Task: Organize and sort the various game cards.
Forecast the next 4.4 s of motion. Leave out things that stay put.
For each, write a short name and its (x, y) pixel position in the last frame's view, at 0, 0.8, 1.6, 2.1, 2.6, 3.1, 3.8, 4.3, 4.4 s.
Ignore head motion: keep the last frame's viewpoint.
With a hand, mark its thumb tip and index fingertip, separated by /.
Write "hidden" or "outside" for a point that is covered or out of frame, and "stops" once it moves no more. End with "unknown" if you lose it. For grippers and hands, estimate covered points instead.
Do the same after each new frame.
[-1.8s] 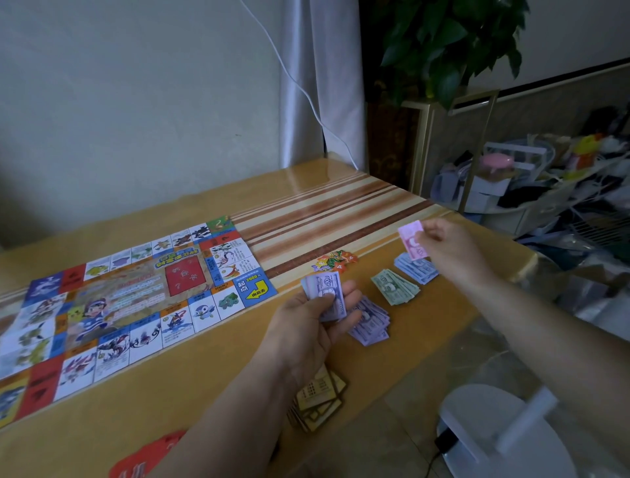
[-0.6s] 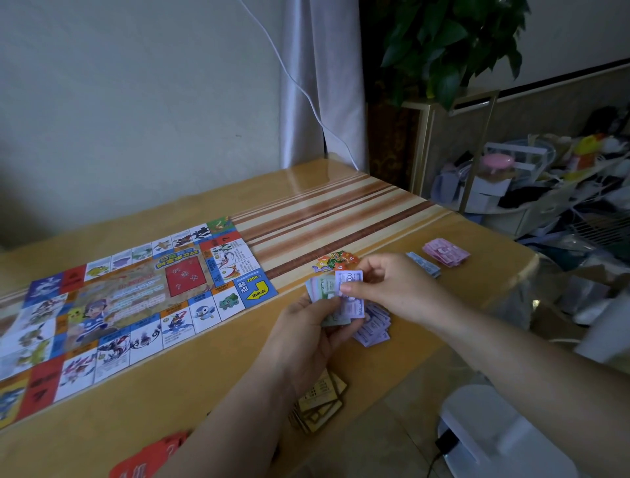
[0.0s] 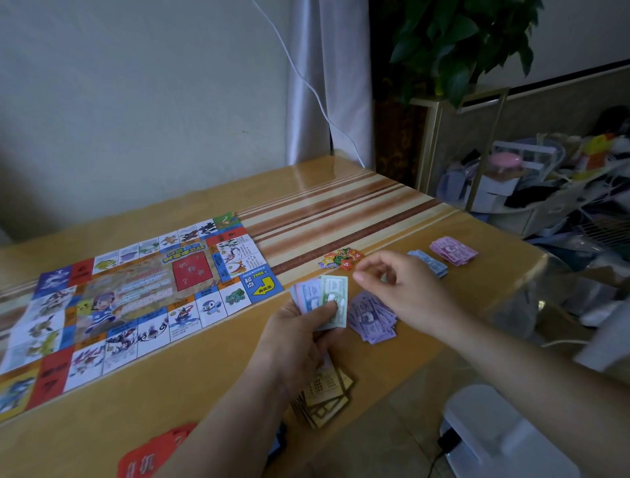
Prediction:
stack of play money: (317, 299) (327, 298) (340, 297) (338, 293) (327, 291) (355, 284) (348, 282) (314, 303) (303, 303)
green play banknote: (334, 301) (397, 281) (401, 283) (405, 284) (405, 284) (405, 284) (405, 284) hidden hidden
blue play banknote: hidden (332, 300) (374, 278) (421, 264) (431, 262) stops
pink play banknote: hidden hidden (347, 299) (345, 294) (353, 295) (450, 236) (453, 242) (456, 249) (456, 249)
purple play banknote: hidden hidden hidden hidden (330, 288) (363, 284) (356, 282) (366, 286) (369, 304)
left hand: (338, 304)/(342, 291) (337, 299)/(349, 289) (348, 299)/(365, 293) (347, 296)/(359, 282) (350, 296)/(357, 285) (365, 282)/(377, 276) (355, 283)/(371, 271) (321, 288)/(336, 284) (307, 290)/(321, 282)
right hand: (350, 275)/(355, 272) (383, 275)/(389, 252) (368, 273)/(372, 277) (421, 256)/(422, 244) (350, 286)/(358, 284) (451, 225)/(449, 219) (383, 224)/(383, 230) (353, 270)/(363, 283) (354, 287)/(367, 301)

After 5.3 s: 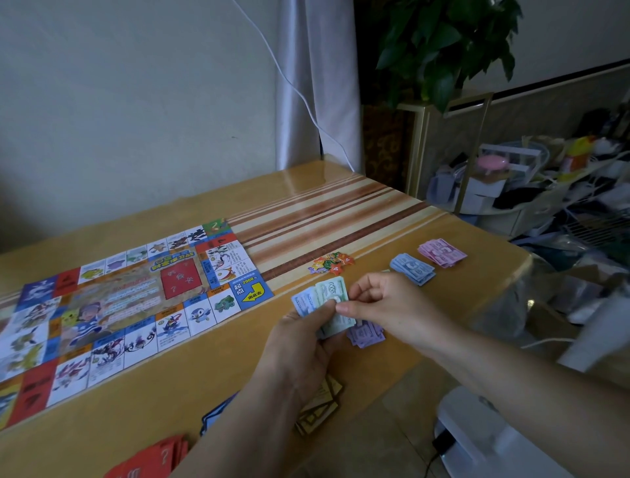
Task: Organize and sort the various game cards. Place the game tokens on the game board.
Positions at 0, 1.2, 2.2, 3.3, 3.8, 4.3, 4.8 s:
stack of play money: (315, 303) (309, 297) (327, 305) (387, 244) (409, 267) (406, 274) (406, 274)
green play banknote: (334, 305) (347, 291) (388, 288) stops
left hand: (337, 301)/(344, 294) (331, 291)/(336, 283) (328, 304)/(340, 288) (363, 252)/(372, 243) (328, 295)/(330, 286) (297, 264)/(305, 259) (326, 267)/(315, 255)
right hand: (331, 307)/(344, 301) (342, 292)/(337, 292) (359, 275)/(362, 267) (389, 245)/(386, 241) (413, 254)/(411, 248) (351, 251)/(344, 239) (339, 268)/(321, 251)

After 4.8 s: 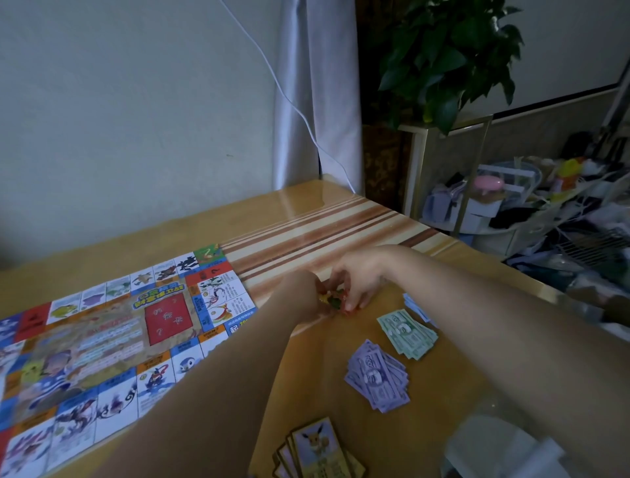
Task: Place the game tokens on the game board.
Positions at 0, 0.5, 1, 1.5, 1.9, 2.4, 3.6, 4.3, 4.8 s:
bunch of colorful star tokens: (333, 298) (332, 301) (334, 302) (334, 297) (338, 299) (314, 298) outside outside outside
left hand: (335, 307)/(321, 290) (323, 307)/(323, 301) (334, 309)/(324, 308) (335, 312)/(326, 303) (335, 310)/(325, 313) (308, 312)/(314, 318) outside outside outside
right hand: (350, 308)/(327, 285) (339, 314)/(326, 290) (337, 312)/(336, 296) (337, 315)/(328, 297) (338, 317)/(328, 304) (310, 310)/(305, 301) outside outside outside

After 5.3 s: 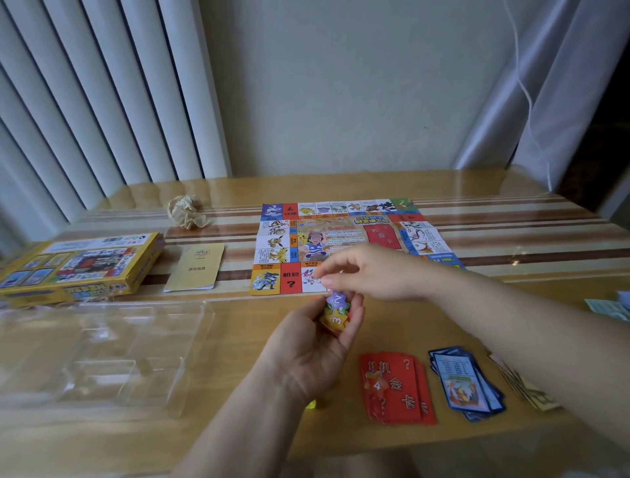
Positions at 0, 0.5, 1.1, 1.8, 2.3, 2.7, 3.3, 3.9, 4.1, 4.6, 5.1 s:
bunch of colorful star tokens: (336, 311) (329, 311) (321, 318) (312, 324) (307, 322) (318, 318) (313, 326) (306, 327) (319, 328) (366, 322) (371, 313)
red-orange star token: (376, 381) (376, 381) (376, 381) (376, 381) (376, 384) (370, 381) (368, 384) (367, 373) (362, 309) (366, 305) (381, 279)
left hand: (334, 290)/(360, 288) (331, 288)/(352, 286) (323, 294)/(341, 290) (312, 305)/(329, 296) (311, 327)/(316, 297) (325, 324)/(328, 293) (321, 314)/(332, 297) (315, 312)/(324, 295) (327, 307)/(340, 296) (366, 299)/(394, 301) (374, 294)/(392, 289)
right hand: (318, 281)/(310, 281) (312, 292)/(305, 292) (315, 305)/(312, 302) (318, 309)/(318, 309) (368, 396)/(362, 372) (365, 393)/(360, 369) (365, 392)/(360, 371) (362, 383)/(363, 372) (353, 326)/(357, 317) (358, 321)/(363, 311) (376, 292)/(368, 287)

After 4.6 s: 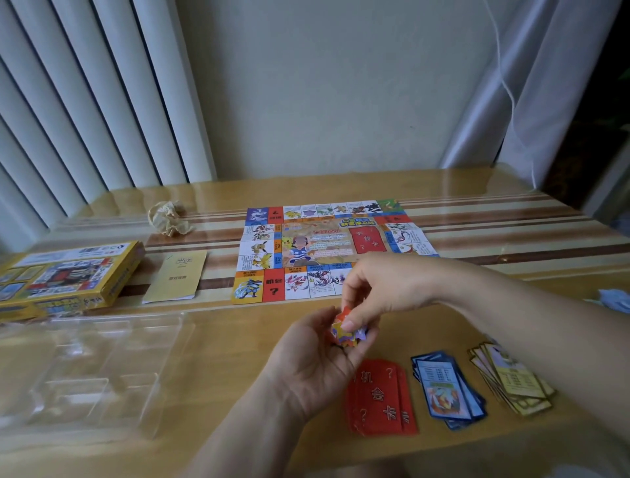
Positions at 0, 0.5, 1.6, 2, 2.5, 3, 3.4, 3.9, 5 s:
bunch of colorful star tokens: (346, 331) (352, 322) (479, 249) (492, 259) (501, 263) (495, 266) (497, 263) (490, 264) (469, 261)
red-orange star token: (345, 315) (360, 288) (518, 266) hidden hidden hidden (538, 254) stops
purple star token: hidden (362, 316) (506, 239) (517, 248) (527, 252) (522, 251) (519, 251) (542, 254) (511, 261)
green star token: hidden hidden hidden hidden hidden hidden hidden (502, 260) (479, 258)
left hand: (346, 308)/(375, 309) (354, 302)/(373, 297) (493, 243)/(504, 234) (501, 248)/(515, 248) (511, 254)/(532, 252) (506, 256)/(526, 257) (507, 253)/(523, 257) (503, 261)/(516, 252) (482, 257)/(493, 249)
right hand: (337, 331)/(342, 321) (355, 301)/(348, 296) (513, 256)/(514, 255) (506, 246)/(505, 243) (506, 257)/(507, 254) (500, 264)/(503, 262) (504, 257)/(506, 262) (530, 253)/(538, 262) (523, 261)/(527, 260)

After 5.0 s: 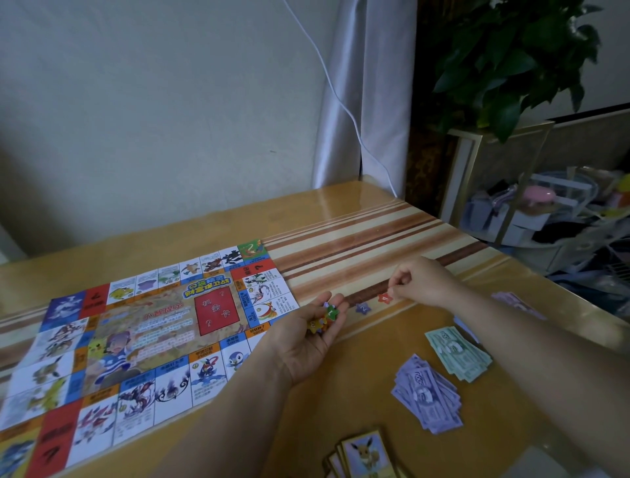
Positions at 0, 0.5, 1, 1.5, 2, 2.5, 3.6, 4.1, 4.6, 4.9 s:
bunch of colorful star tokens: (322, 319) (320, 321) (320, 320) (319, 321) (333, 323) (337, 329) (339, 324) (350, 328) (346, 321) (334, 321)
red-orange star token: (385, 298) (384, 295) hidden hidden hidden hidden hidden hidden (405, 288) hidden
green star token: (332, 313) (330, 315) (330, 313) (329, 315) (344, 316) (351, 311) hidden hidden hidden (363, 309)
yellow star token: hidden hidden hidden hidden hidden (335, 333) (333, 331) (341, 320) (358, 279) (396, 289)
left hand: (333, 313)/(344, 298) (333, 315)/(343, 300) (332, 312)/(342, 297) (329, 312)/(339, 298) (347, 318)/(357, 299) (352, 318)/(367, 302) (329, 296)/(361, 301) (347, 302)/(374, 305) (340, 304)/(364, 301) (329, 304)/(353, 298)
right hand: (384, 293)/(386, 292) (378, 301)/(374, 297) (385, 297)/(381, 299) (355, 307)/(342, 307) (357, 297)/(344, 281) (346, 321)/(346, 311) (336, 328)/(324, 311) (337, 318)/(344, 321) (353, 277)/(356, 284) (393, 287)/(397, 291)

